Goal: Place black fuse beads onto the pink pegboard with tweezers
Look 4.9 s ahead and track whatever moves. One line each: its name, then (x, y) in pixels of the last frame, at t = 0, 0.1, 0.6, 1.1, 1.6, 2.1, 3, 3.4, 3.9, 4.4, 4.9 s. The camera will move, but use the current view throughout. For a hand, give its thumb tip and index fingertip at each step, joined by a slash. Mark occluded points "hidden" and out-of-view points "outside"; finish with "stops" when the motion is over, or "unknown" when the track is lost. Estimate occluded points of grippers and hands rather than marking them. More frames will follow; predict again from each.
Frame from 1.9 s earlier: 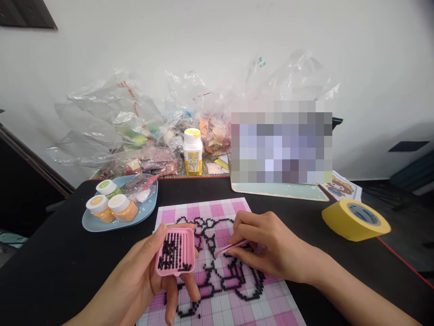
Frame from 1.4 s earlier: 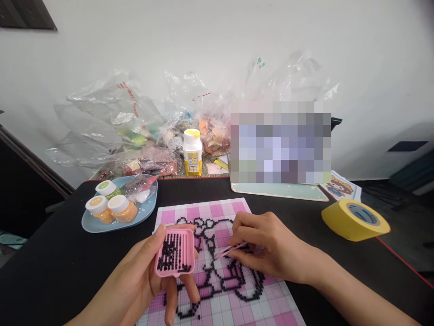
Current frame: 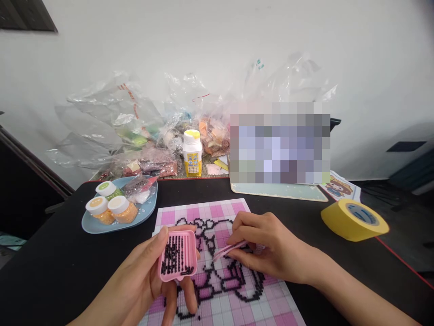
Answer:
small pink bead tray: (178, 254) (180, 257) (188, 263) (183, 261) (179, 263) (194, 261) (196, 261) (196, 262) (182, 252) stops
pink tweezers: (230, 248) (230, 248) (230, 248) (230, 249) (230, 248) (230, 244) (220, 246) (220, 245) (233, 249) stops
left hand: (174, 229)/(199, 238) (175, 230)/(199, 230) (180, 238)/(196, 228) (177, 232)/(200, 229) (176, 230)/(202, 240) (190, 241)/(197, 230) (191, 242)/(202, 232) (190, 241)/(200, 231) (174, 224)/(200, 225) (174, 228)/(198, 249) (175, 225)/(198, 249)
right hand: (231, 251)/(228, 250) (231, 250)/(228, 250) (231, 252)/(228, 250) (231, 253)/(228, 250) (230, 252)/(229, 250) (232, 246)/(228, 242) (231, 247)/(214, 244) (231, 243)/(218, 244) (230, 250)/(233, 250) stops

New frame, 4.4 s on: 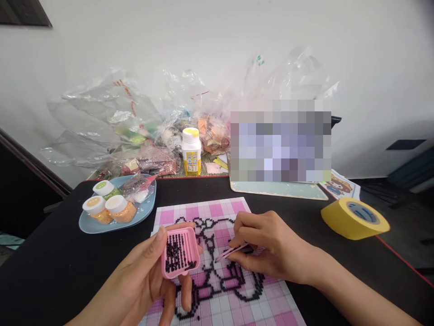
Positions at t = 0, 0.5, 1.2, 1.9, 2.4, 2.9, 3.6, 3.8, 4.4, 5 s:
small pink bead tray: (180, 252) (179, 253) (179, 253) (179, 253) (180, 255) (190, 262) (192, 260) (188, 257) (182, 256) (182, 256)
pink tweezers: (232, 251) (233, 251) (232, 251) (231, 251) (231, 250) (227, 248) (223, 251) (224, 243) (231, 253) (231, 252)
left hand: (173, 228)/(197, 249) (173, 226)/(197, 250) (173, 225)/(194, 255) (172, 227)/(198, 246) (173, 227)/(198, 231) (181, 238)/(196, 228) (182, 239)/(196, 228) (178, 231)/(193, 224) (175, 226)/(197, 224) (174, 229)/(196, 228)
right hand: (230, 252)/(233, 252) (231, 252)/(233, 253) (230, 253)/(232, 253) (230, 253)/(231, 253) (230, 254)/(231, 253) (231, 250)/(224, 246) (229, 250)/(223, 251) (234, 244)/(227, 243) (230, 254)/(232, 253) (231, 255)/(231, 254)

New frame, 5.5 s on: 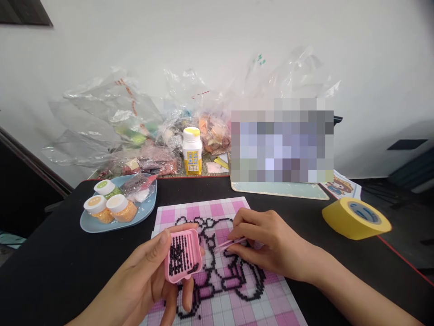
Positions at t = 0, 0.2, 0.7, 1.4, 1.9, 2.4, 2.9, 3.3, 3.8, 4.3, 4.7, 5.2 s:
pink tweezers: (231, 243) (231, 243) (232, 246) (233, 249) (249, 208) (279, 173) (279, 174) (276, 176) (274, 180) (224, 231) (220, 247) (217, 248)
right hand: (231, 245)/(230, 244) (230, 244)/(230, 245) (230, 248)/(231, 247) (231, 252)/(232, 252) (248, 210)/(246, 204) (276, 174)/(274, 169) (275, 178)/(274, 172) (274, 182)/(271, 175) (270, 182)/(269, 177) (235, 232)/(224, 226) (228, 246)/(213, 245) (227, 247)/(213, 246)

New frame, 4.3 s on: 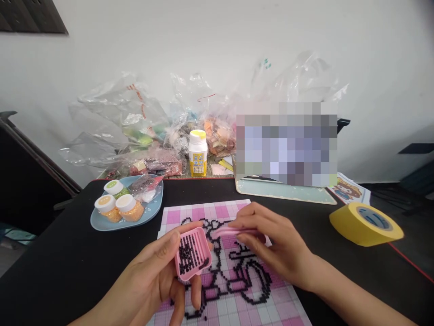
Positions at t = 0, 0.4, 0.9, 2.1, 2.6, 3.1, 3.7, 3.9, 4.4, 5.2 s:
small pink bead tray: (193, 254) (196, 256) (197, 258) (196, 256) (183, 243) (181, 244) (162, 229) (159, 227) (162, 234) (161, 230)
pink tweezers: (231, 232) (227, 247) (224, 249) (225, 243) (233, 237) (237, 238) (239, 224) (238, 227) (237, 240) (238, 242)
left hand: (180, 230)/(198, 222) (184, 234)/(198, 223) (187, 235)/(202, 224) (186, 232)/(207, 225) (178, 221)/(197, 251) (180, 221)/(198, 254) (152, 215)/(177, 221) (148, 212)/(169, 212) (156, 214)/(183, 237) (159, 214)/(177, 237)
right hand: (242, 233)/(231, 227) (235, 247)/(220, 246) (233, 248)/(220, 246) (237, 242)/(224, 241) (242, 237)/(232, 238) (240, 239)/(239, 242) (243, 225)/(241, 228) (241, 227)/(240, 232) (238, 241)/(238, 245) (238, 244)/(238, 249)

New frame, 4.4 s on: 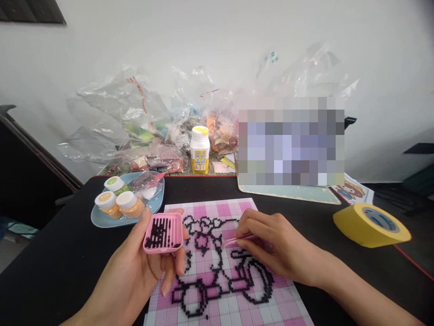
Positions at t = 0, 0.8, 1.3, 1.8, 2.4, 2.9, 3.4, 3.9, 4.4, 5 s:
pink tweezers: (239, 239) (240, 241) (241, 243) (242, 243) (240, 244) (239, 247) (239, 249) (238, 250) (237, 252) (239, 248)
left hand: (157, 212)/(185, 236) (160, 212)/(179, 236) (160, 213)/(182, 243) (160, 213)/(184, 242) (162, 214)/(188, 243) (163, 215)/(187, 244) (166, 209)/(184, 245) (162, 214)/(184, 245) (162, 214)/(182, 252) (161, 214)/(192, 245)
right hand: (241, 240)/(240, 245) (241, 243)/(240, 249) (242, 245)/(241, 250) (243, 243)/(242, 249) (242, 245)/(241, 250) (242, 248)/(241, 253) (242, 251)/(239, 254) (241, 253)/(238, 255) (240, 253)/(238, 256) (242, 251)/(241, 254)

